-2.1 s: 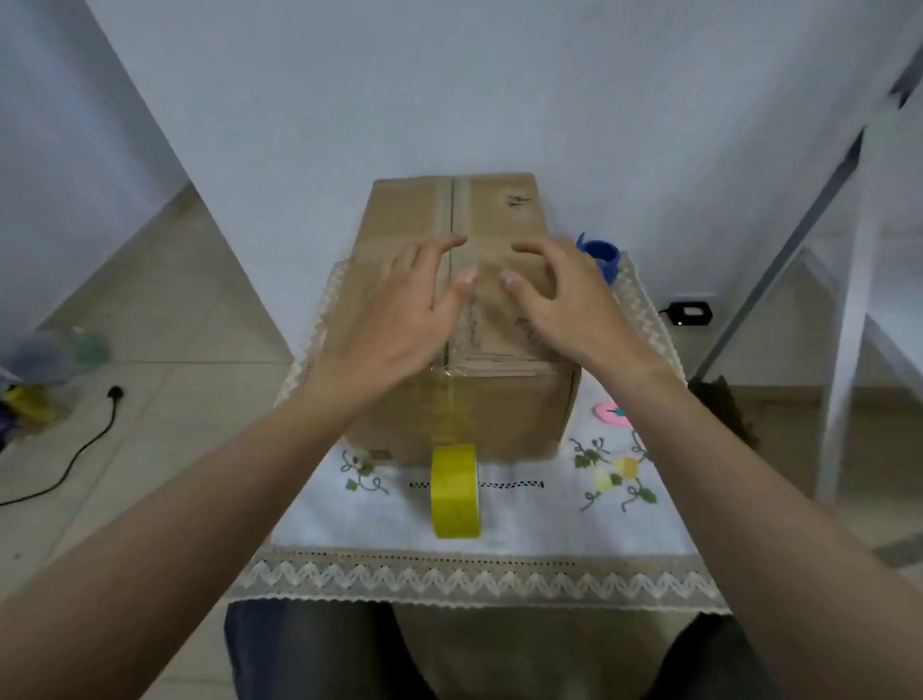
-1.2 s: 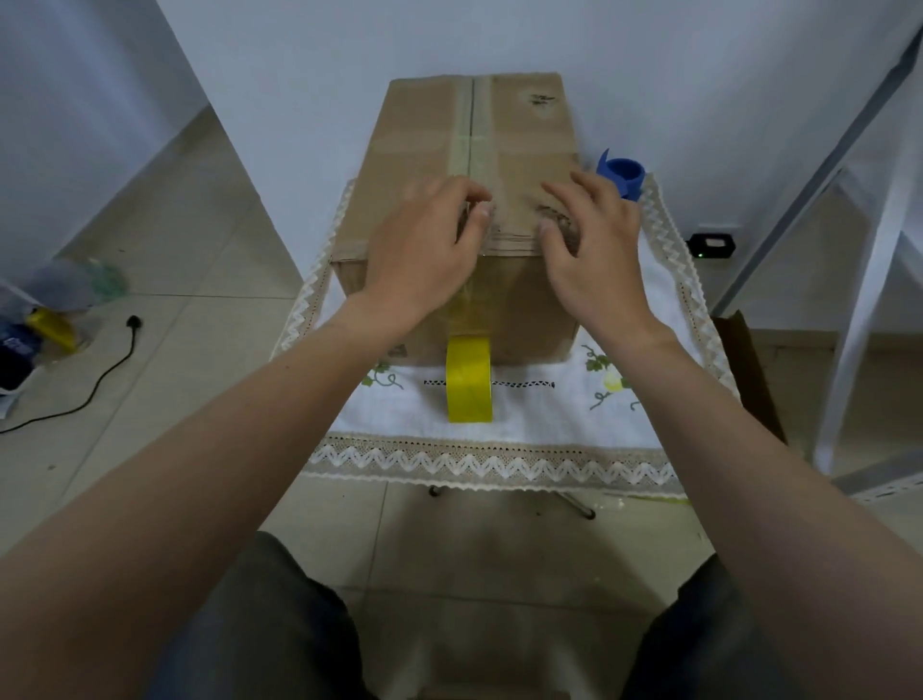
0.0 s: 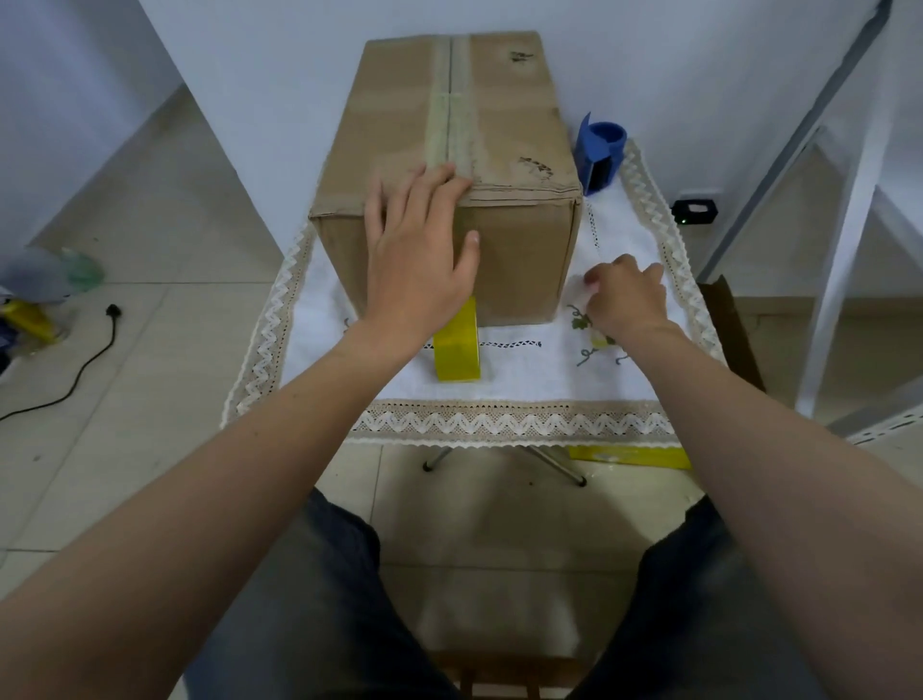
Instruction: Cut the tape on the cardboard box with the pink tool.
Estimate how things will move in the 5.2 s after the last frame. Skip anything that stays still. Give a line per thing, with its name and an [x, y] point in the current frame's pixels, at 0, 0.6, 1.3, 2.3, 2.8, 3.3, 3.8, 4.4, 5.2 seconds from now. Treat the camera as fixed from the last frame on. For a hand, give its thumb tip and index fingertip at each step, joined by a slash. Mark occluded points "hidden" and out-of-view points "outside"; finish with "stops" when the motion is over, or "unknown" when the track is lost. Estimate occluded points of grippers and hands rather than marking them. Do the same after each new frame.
small pink cutter: hidden [567, 319] [513, 275] [458, 298] [452, 297] [452, 293] [471, 293] [504, 295] [594, 305]
left hand: [467, 229]/[459, 182] [456, 275]/[462, 250] [465, 296]/[469, 288] [476, 320]/[459, 289] [471, 322]/[456, 290] [471, 323]/[457, 288] [474, 321]/[457, 288] [473, 322]/[456, 286] [480, 318]/[456, 281]
right hand: [607, 297]/[592, 283] [556, 324]/[549, 322] [496, 281]/[487, 274] [451, 308]/[468, 307] [448, 308]/[460, 307] [447, 305]/[459, 304] [460, 307]/[475, 305] [495, 302]/[510, 303] [588, 307]/[611, 300]

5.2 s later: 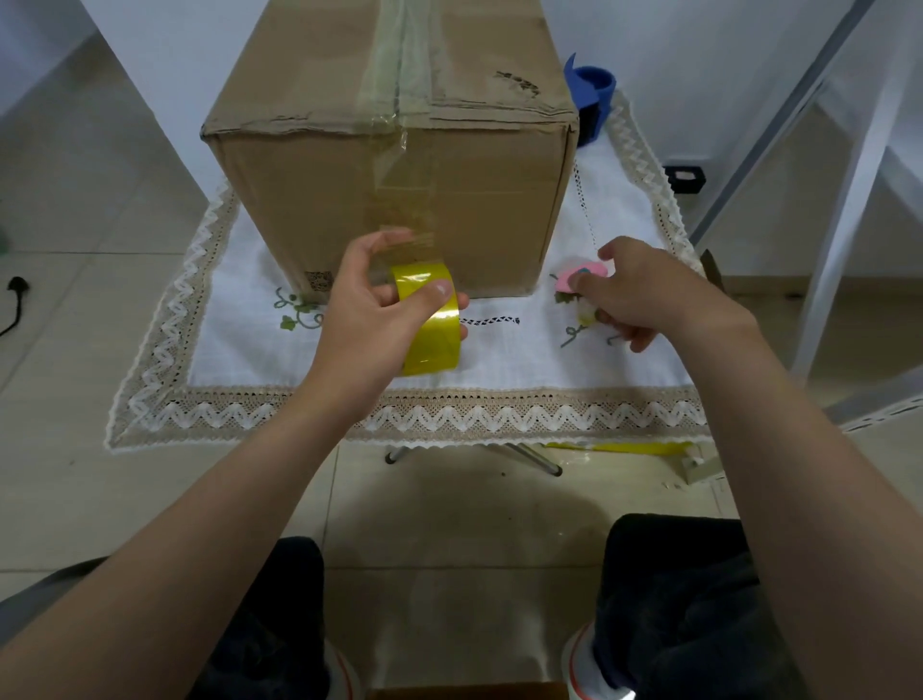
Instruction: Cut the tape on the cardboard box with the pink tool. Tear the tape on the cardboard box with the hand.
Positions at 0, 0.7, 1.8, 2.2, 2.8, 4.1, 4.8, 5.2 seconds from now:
yellow tape roll: [427, 318] [441, 331] [632, 329] [650, 285] stops
left hand: [445, 284]/[415, 237] [459, 304]/[424, 243] [409, 234]/[413, 249] [404, 238]/[406, 243] [410, 229]/[410, 236] stops
right hand: [575, 276]/[601, 269] [430, 277]/[454, 317] [574, 263]/[650, 235] [490, 164]/[524, 127] [360, 90]/[401, 89] [378, 191]/[432, 125] [408, 110]/[455, 119] [405, 188]/[456, 127]

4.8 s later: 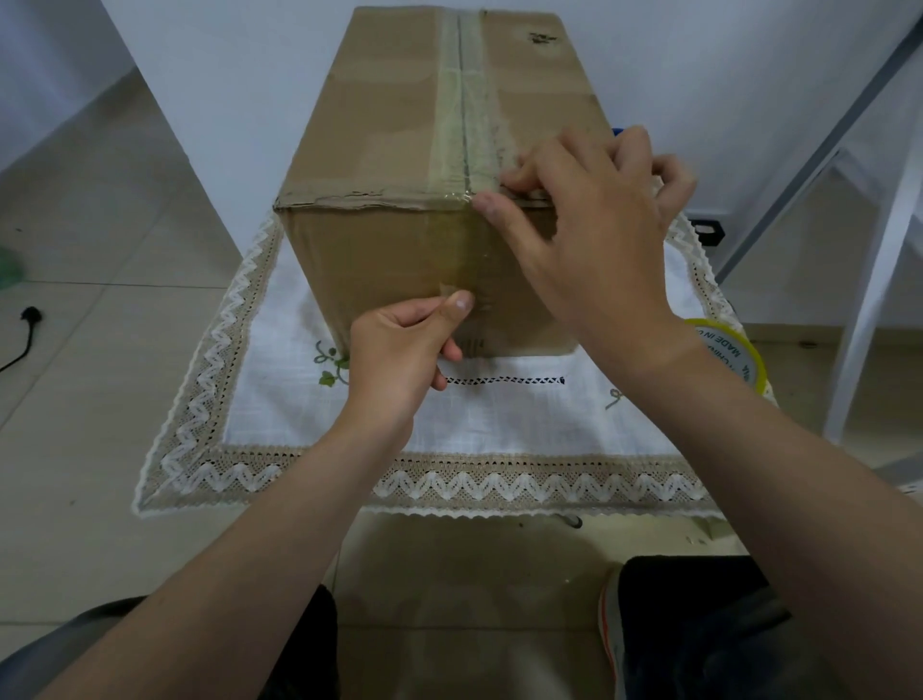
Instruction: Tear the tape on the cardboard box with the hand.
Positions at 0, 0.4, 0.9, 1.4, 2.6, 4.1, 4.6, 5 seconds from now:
left hand: [462, 290]/[463, 297] [466, 290]/[464, 299] [466, 291]/[466, 299] [467, 291]/[466, 297] [474, 292]/[474, 314] [420, 257]/[386, 190] [435, 266]/[388, 182] [439, 211]/[397, 189]
right hand: [481, 187]/[521, 193] [466, 257]/[518, 200] [475, 253]/[521, 198] [488, 237]/[526, 194] [441, 255]/[538, 196] [462, 239]/[530, 183] [470, 295]/[532, 176] [484, 233]/[531, 182]

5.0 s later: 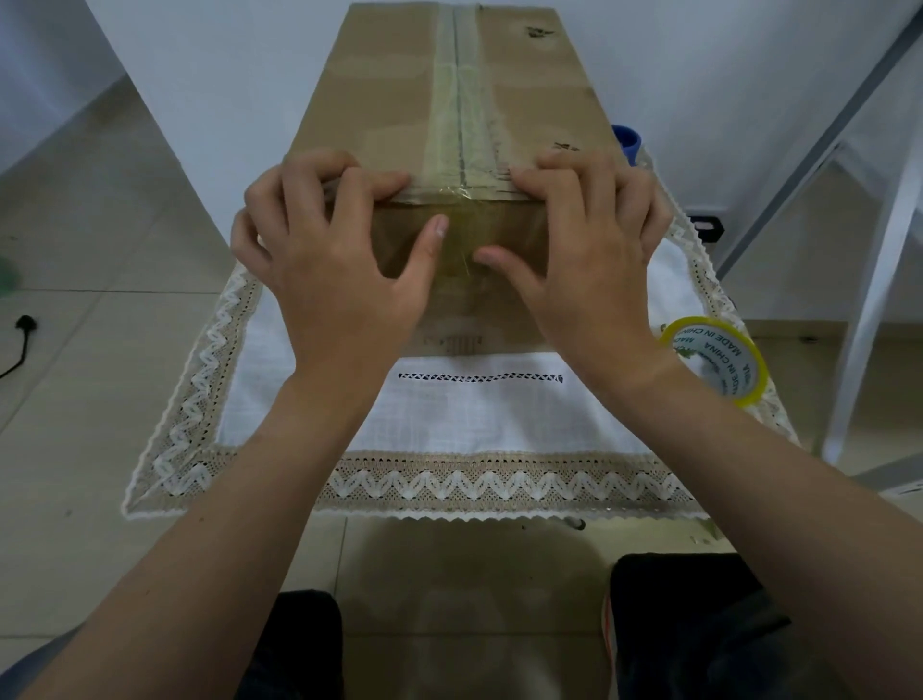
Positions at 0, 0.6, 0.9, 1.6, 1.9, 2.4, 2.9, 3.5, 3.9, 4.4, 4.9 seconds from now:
left hand: [432, 213]/[389, 191] [432, 205]/[394, 187] [453, 197]/[435, 166] [439, 188]/[439, 160] [451, 186]/[437, 161] [456, 214]/[433, 167] [461, 257]/[419, 175] [461, 292]/[417, 176] [464, 278]/[407, 173] [455, 219]/[421, 186] [447, 190]/[418, 189]
right hand: [479, 235]/[527, 182] [463, 257]/[520, 181] [466, 176]/[469, 170] [469, 184]/[474, 174] [464, 182]/[475, 175] [458, 222]/[516, 190] [460, 248]/[527, 191] [477, 308]/[523, 175] [468, 204]/[517, 185] [441, 196]/[508, 192] [451, 200]/[509, 187]

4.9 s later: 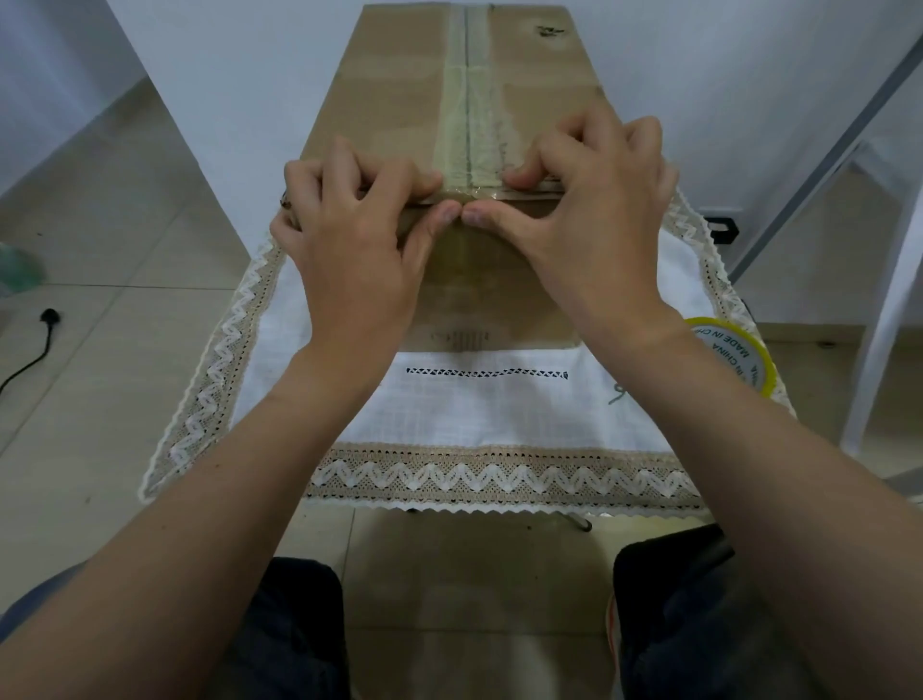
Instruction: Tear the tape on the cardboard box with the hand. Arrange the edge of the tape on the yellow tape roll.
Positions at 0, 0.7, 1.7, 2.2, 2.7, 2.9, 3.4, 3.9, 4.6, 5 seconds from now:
yellow tape roll: [731, 357] [731, 357] [694, 378] [596, 366] [562, 382] [563, 390] [574, 391] [568, 399] [574, 408] [570, 406]
left hand: [452, 190]/[424, 189] [460, 294]/[415, 179] [566, 342]/[555, 373] [575, 400]/[584, 365] [558, 405]/[562, 383] [559, 389]/[563, 376] [576, 387]/[549, 395] [574, 393]/[536, 418] [587, 396]/[545, 423] [583, 393]/[534, 427]
right hand: [457, 200]/[515, 188] [470, 282]/[526, 177] [643, 392]/[681, 325] [558, 337]/[583, 289] [568, 345]/[563, 325] [573, 341]/[567, 324] [583, 332]/[588, 342] [573, 349]/[589, 353] [582, 347]/[573, 350] [584, 344]/[571, 348]

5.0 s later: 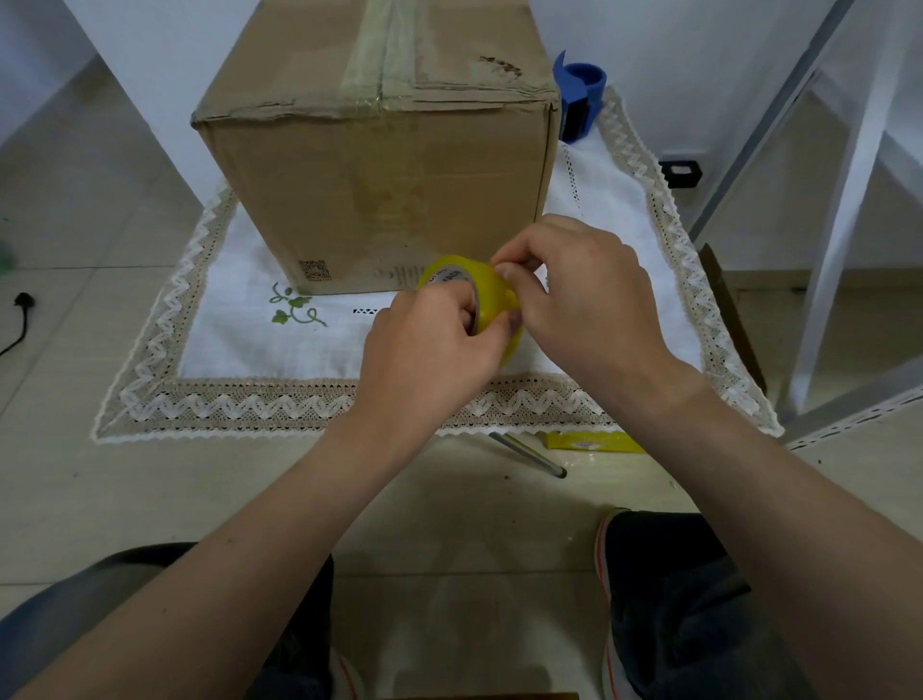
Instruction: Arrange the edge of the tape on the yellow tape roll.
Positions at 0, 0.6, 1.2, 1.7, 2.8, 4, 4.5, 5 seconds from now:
yellow tape roll: [473, 305] [462, 315] [478, 339] [473, 348] [484, 314] [467, 330] stops
left hand: [509, 311]/[462, 345] [479, 270]/[425, 316] [490, 277]/[481, 326] [483, 287]/[496, 339] [458, 237]/[471, 231] [427, 241]/[422, 247] [461, 269]/[460, 243] [469, 263]/[468, 245]
right hand: [507, 262]/[496, 268] [490, 246]/[487, 254] [503, 237]/[497, 244] [493, 238]/[490, 245] [480, 238]/[517, 148] [482, 251]/[480, 257] stops

